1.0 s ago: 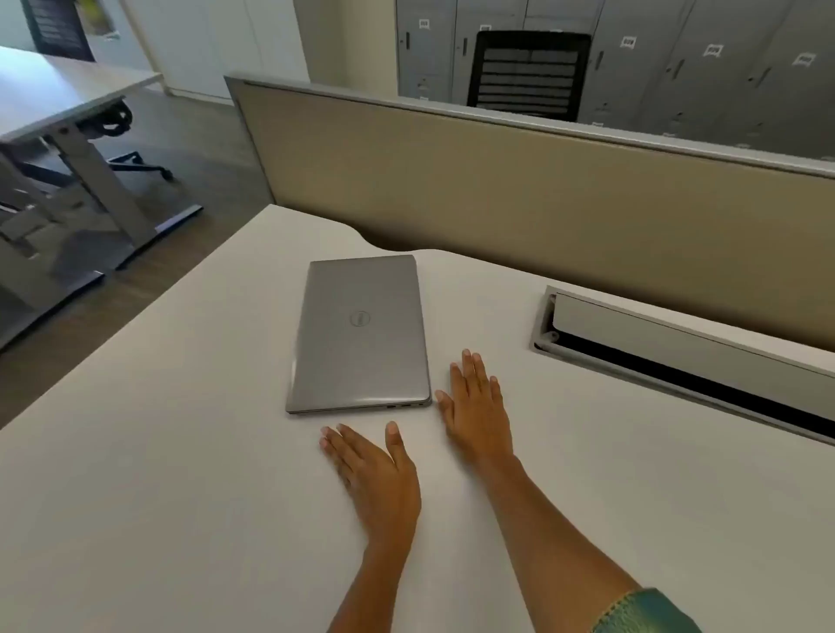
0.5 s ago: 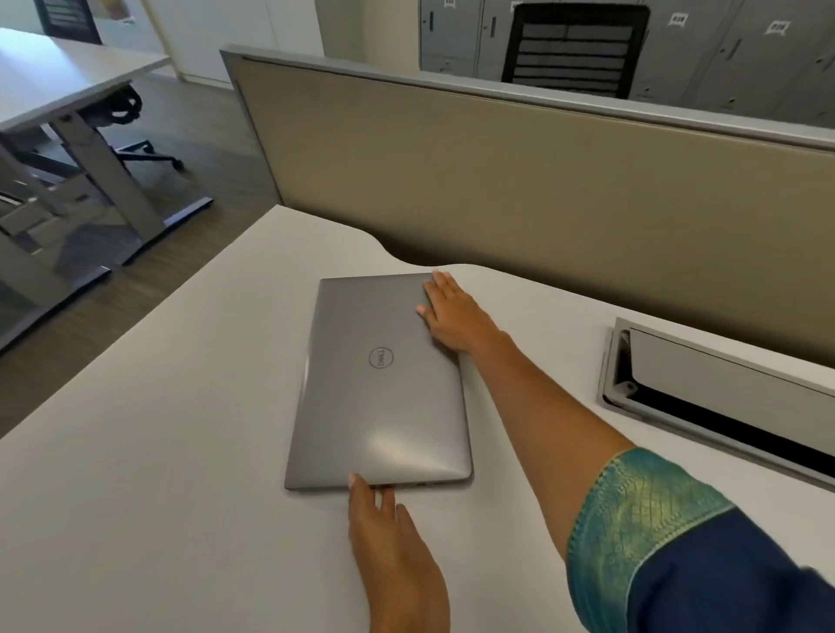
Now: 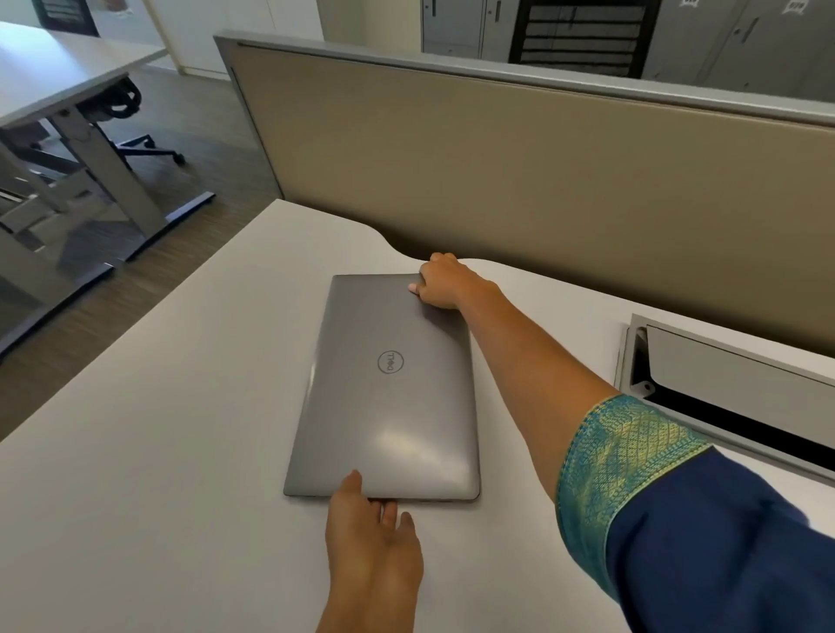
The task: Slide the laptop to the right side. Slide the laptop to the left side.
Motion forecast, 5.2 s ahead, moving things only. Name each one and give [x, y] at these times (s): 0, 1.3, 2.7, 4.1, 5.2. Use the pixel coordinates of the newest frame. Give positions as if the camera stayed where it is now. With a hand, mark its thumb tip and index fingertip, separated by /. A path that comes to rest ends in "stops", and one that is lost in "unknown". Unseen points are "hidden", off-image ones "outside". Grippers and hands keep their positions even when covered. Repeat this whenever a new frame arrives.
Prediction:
silver Dell laptop: [390, 363] outside outside outside outside
left hand: [360, 470]/[366, 476] outside outside outside outside
right hand: [413, 285]/[430, 281] outside outside outside outside

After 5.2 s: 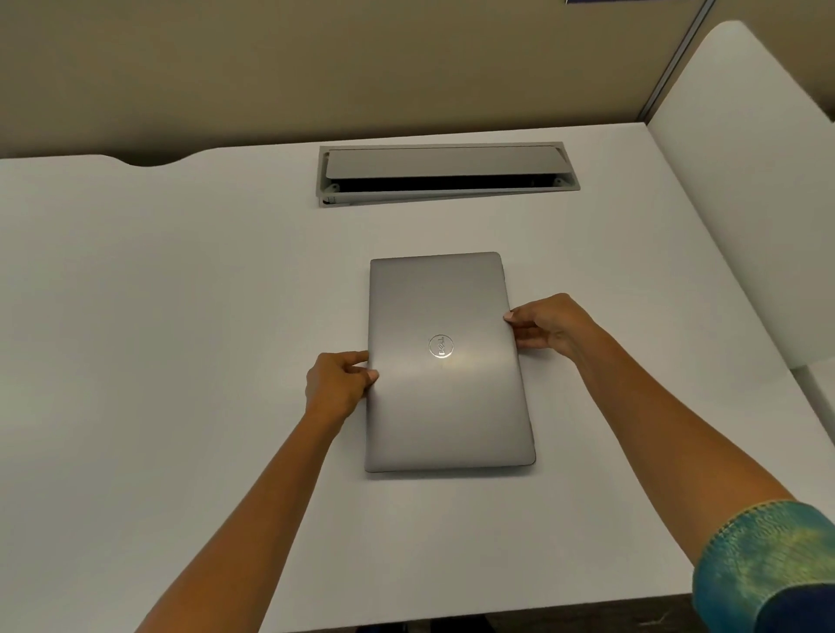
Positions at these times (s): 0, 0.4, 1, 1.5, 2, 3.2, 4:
silver Dell laptop: [441, 347] [442, 347] [441, 346] [440, 348] [426, 354] [449, 360] [448, 364]
left hand: [375, 374]/[364, 357] [377, 357]/[364, 349] [439, 254]/[426, 261] [441, 260]/[437, 258] [360, 279]/[350, 282] [348, 360]/[336, 361] [345, 359]/[322, 342]
right hand: [504, 323]/[506, 320] [506, 319]/[510, 322] [472, 463]/[466, 459] [473, 464]/[469, 463] [532, 417]/[527, 412] [546, 332]/[555, 339] [550, 330]/[561, 328]

